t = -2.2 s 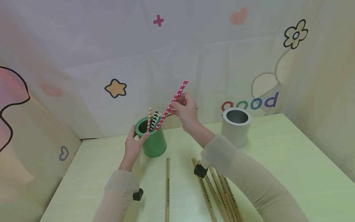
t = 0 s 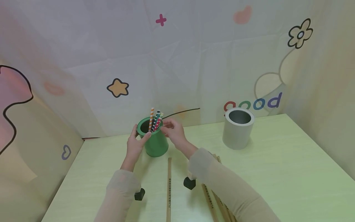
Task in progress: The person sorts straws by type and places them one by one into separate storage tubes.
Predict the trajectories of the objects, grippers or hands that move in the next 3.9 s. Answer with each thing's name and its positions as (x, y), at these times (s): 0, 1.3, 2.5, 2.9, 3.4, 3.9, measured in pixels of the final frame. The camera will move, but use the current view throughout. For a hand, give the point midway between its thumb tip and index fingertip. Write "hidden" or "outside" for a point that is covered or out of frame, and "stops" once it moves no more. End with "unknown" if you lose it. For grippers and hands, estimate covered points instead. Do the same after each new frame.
right hand: (164, 124) (192, 128) (244, 111) (250, 112) (247, 117) (245, 118)

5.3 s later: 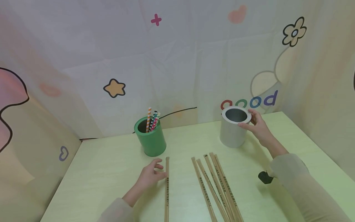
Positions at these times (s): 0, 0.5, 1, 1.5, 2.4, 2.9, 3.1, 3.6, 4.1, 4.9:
brown paper-wrapped straw: (167, 191) (167, 191) (167, 190) (167, 190) (169, 188) (172, 186) (174, 184) (178, 161) (180, 127) (190, 105)
left hand: (168, 163) (170, 167) (172, 166) (172, 165) (177, 170) (179, 169) (180, 167) (178, 138) (176, 116) (184, 100)

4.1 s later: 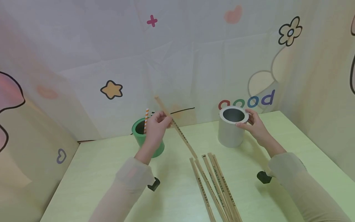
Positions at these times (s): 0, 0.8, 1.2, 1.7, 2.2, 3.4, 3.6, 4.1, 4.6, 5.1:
brown paper-wrapped straw: (177, 128) (187, 106) (197, 102) (212, 107) (223, 115) stops
left hand: (173, 117) (181, 101) (192, 97) (206, 100) (215, 111) (213, 114) (206, 116) (191, 128) (189, 142) (191, 154)

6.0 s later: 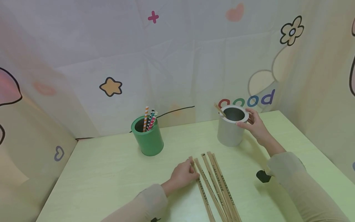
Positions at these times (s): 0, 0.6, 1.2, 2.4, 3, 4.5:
brown paper-wrapped straw with black mark: (202, 190) (202, 190) (199, 190) (190, 191) (188, 190) (199, 157)
left hand: (197, 164) (198, 166) (196, 165) (193, 166) (192, 165) (196, 131)

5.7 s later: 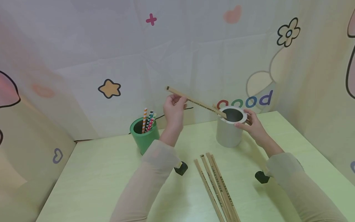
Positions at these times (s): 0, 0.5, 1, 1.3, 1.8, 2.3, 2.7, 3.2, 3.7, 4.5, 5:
brown paper-wrapped straw with black mark: (197, 102) (202, 104) (215, 109) (218, 111) (223, 116) stops
left hand: (185, 96) (192, 99) (203, 102) (209, 105) (213, 111) (211, 115) (207, 118) (199, 126) (197, 142) (202, 164) (204, 167)

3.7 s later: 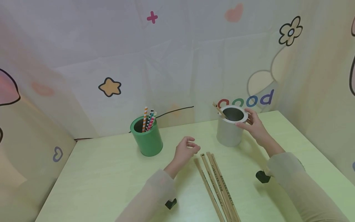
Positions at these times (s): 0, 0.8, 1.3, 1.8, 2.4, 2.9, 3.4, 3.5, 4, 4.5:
brown paper-wrapped straw: (209, 189) (209, 189) (209, 189) (210, 190) (193, 190) (192, 191) (194, 184) (195, 179) (202, 152) (202, 118)
left hand: (198, 141) (203, 163) (204, 166) (204, 166) (200, 165) (199, 165) (201, 154) (202, 150) (199, 125) (191, 103)

